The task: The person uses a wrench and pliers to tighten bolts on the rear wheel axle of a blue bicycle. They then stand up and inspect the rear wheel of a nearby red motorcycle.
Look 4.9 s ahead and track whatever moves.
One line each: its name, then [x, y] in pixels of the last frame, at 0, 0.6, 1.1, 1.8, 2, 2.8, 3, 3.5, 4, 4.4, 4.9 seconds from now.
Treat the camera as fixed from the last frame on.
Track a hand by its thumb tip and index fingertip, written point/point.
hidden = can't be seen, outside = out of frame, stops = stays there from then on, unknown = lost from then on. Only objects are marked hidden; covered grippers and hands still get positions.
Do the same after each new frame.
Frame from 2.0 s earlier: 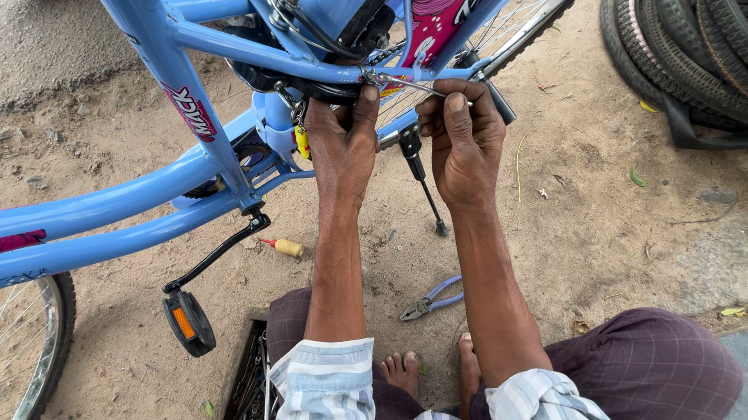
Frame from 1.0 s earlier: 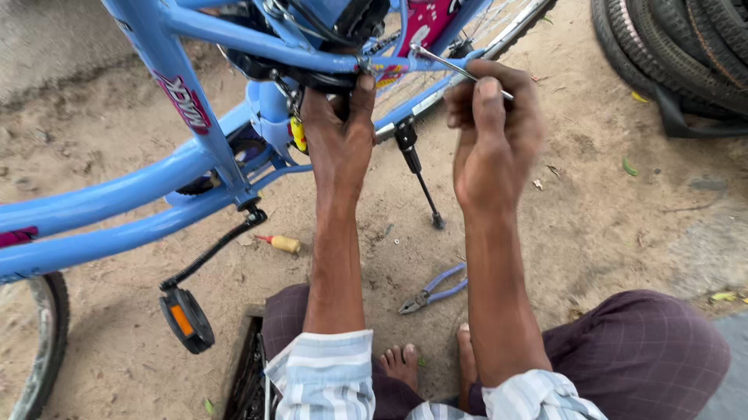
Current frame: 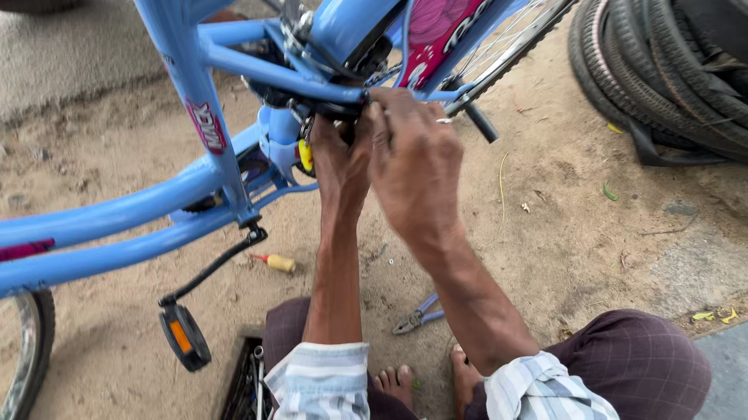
small silver wrench: [402, 114] [407, 114] [393, 113] [412, 112] [399, 105] [396, 111] [389, 118] [416, 118] [417, 118] [417, 117] [400, 121]
left hand: [376, 115]/[368, 107] [369, 120]/[358, 109] [373, 121]/[363, 114] [369, 112]/[355, 100] [366, 114]/[357, 104] [370, 116]/[360, 103] [369, 118]/[356, 103] [373, 117]/[362, 103] [379, 119]/[370, 106] [377, 119]/[362, 103] [377, 116]/[359, 102]
right hand: [387, 116]/[386, 106] [439, 124]/[426, 116] [418, 114]/[401, 109] [443, 111]/[429, 107] [427, 109]/[412, 107] [416, 112]/[405, 106] [392, 123]/[390, 116] [443, 123]/[431, 116] [382, 124]/[380, 105] [446, 127]/[433, 119] [407, 125]/[403, 112]

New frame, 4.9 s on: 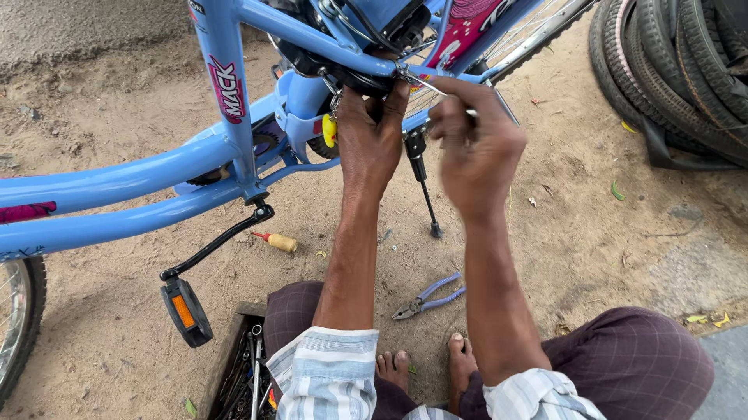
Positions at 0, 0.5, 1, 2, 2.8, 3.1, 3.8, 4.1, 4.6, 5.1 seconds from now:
small silver wrench: [432, 89] [446, 80] [409, 69] [406, 64] [432, 93] [413, 77] [437, 91] [438, 88] [438, 84] [429, 82]
right hand: [441, 94]/[436, 79] [488, 92]/[473, 83] [420, 83]/[424, 72] [428, 70]/[432, 63] [445, 105]/[436, 94] [420, 66]/[421, 53] [460, 104]/[449, 91] [419, 72]/[424, 66] [473, 103]/[457, 88] [462, 96]/[450, 85]

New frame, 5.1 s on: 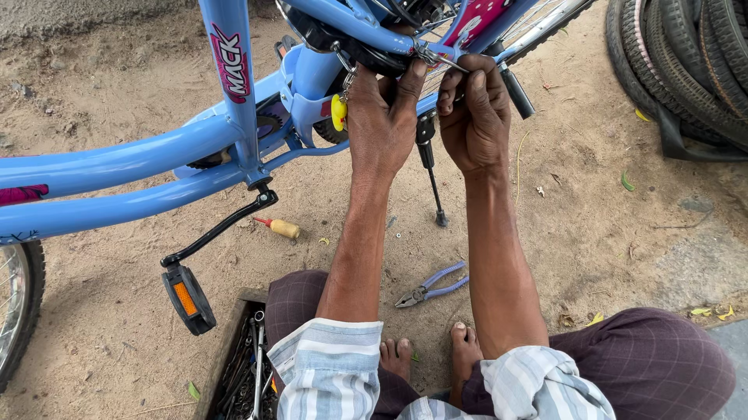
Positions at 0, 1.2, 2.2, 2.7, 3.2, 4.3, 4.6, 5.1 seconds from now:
small silver wrench: [448, 63] [460, 58] [501, 63] [464, 64] [442, 42] [454, 54] [471, 63] [454, 54]
left hand: [422, 68]/[411, 52] [421, 62]/[409, 51] [426, 57]/[412, 55] [424, 60]/[407, 34] [429, 53]/[413, 41] [424, 55]/[409, 48] [423, 59]/[406, 44] [426, 57]/[409, 32]
right hand: [483, 78]/[470, 66] [492, 77]/[477, 64] [541, 63]/[530, 51] [487, 74]/[475, 63] [471, 52]/[470, 46] [475, 58]/[471, 49] [515, 73]/[502, 62] [478, 63]/[467, 53]

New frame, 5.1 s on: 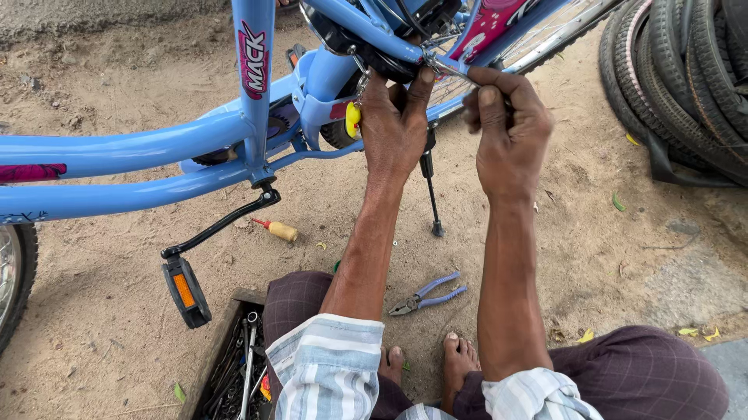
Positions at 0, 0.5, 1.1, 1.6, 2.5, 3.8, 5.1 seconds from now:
small silver wrench: [459, 73] [502, 80] [462, 81] [480, 86] [460, 82] [470, 87] [464, 83]
left hand: [433, 75]/[417, 51] [431, 77]/[415, 59] [428, 82]/[418, 65] [430, 82]/[418, 71] [429, 84]/[416, 60] [430, 80]/[417, 62] [439, 78]/[425, 53]
right hand: [481, 83]/[472, 73] [532, 99]/[521, 88] [483, 93]/[473, 82] [508, 98]/[501, 85] [484, 95]/[472, 85] [494, 105]/[490, 91] [489, 101]/[485, 81]

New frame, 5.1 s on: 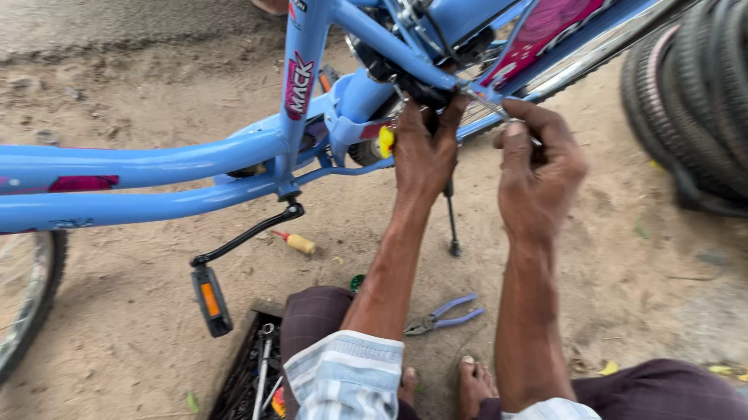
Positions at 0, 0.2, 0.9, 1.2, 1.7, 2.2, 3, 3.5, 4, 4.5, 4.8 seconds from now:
small silver wrench: [491, 106] [493, 103] [481, 101] [472, 99] [476, 104] [486, 111] [405, 266] stops
blue-handled pliers: [439, 320] [439, 320] [439, 320] [439, 320] [439, 320] [439, 320] [439, 320] [446, 326] [451, 277] hidden [607, 170]
left hand: [462, 99]/[448, 75] [462, 99]/[449, 86] [454, 101]/[444, 88] [452, 100]/[438, 76] [451, 99]/[436, 78] [460, 106]/[445, 90] [452, 105]/[440, 87] [442, 99]/[436, 94] [435, 105]/[421, 117] [451, 139]/[423, 97] [447, 140]/[428, 102]
right hand: [512, 122]/[508, 103] [519, 121]/[518, 106] [503, 113]/[495, 98] [489, 112]/[481, 99] [488, 116]/[484, 104] [501, 127]/[494, 113] [430, 295]/[432, 272] [448, 321]/[457, 297] [432, 276]/[435, 287] [478, 243]/[469, 207] [507, 219]/[484, 201]

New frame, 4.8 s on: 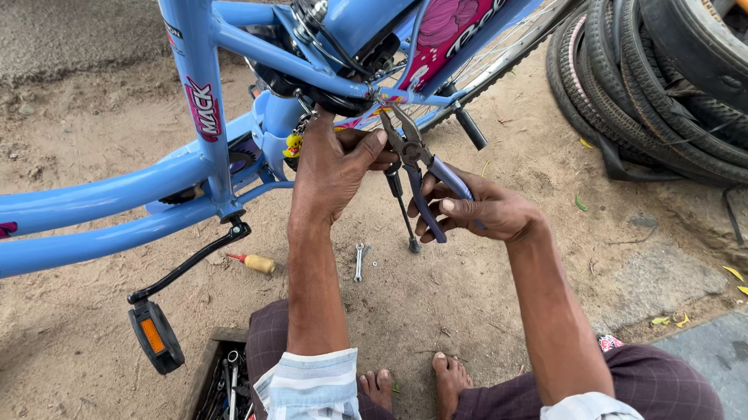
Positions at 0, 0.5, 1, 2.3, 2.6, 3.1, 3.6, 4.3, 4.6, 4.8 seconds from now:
blue-handled pliers: [421, 167] [412, 167] [407, 161] [403, 141] [388, 160] [449, 140] [441, 125] [443, 125] [439, 129] [433, 146]
left hand: [380, 136]/[358, 100] [382, 130]/[365, 104] [384, 130]/[367, 105] [372, 133]/[366, 109] [383, 132]/[361, 99] [409, 147]/[368, 97] [400, 129]/[389, 107] [395, 126]/[379, 109] [395, 124]/[384, 109] [395, 130]/[377, 107]
right hand: [447, 208]/[426, 193] [447, 196]/[434, 188] [451, 193]/[440, 190] [437, 137]/[442, 131] [419, 163]/[426, 141] [506, 182]/[480, 125] [510, 138]/[468, 108] [504, 137]/[460, 101] [504, 141]/[470, 110] [489, 152]/[473, 127]

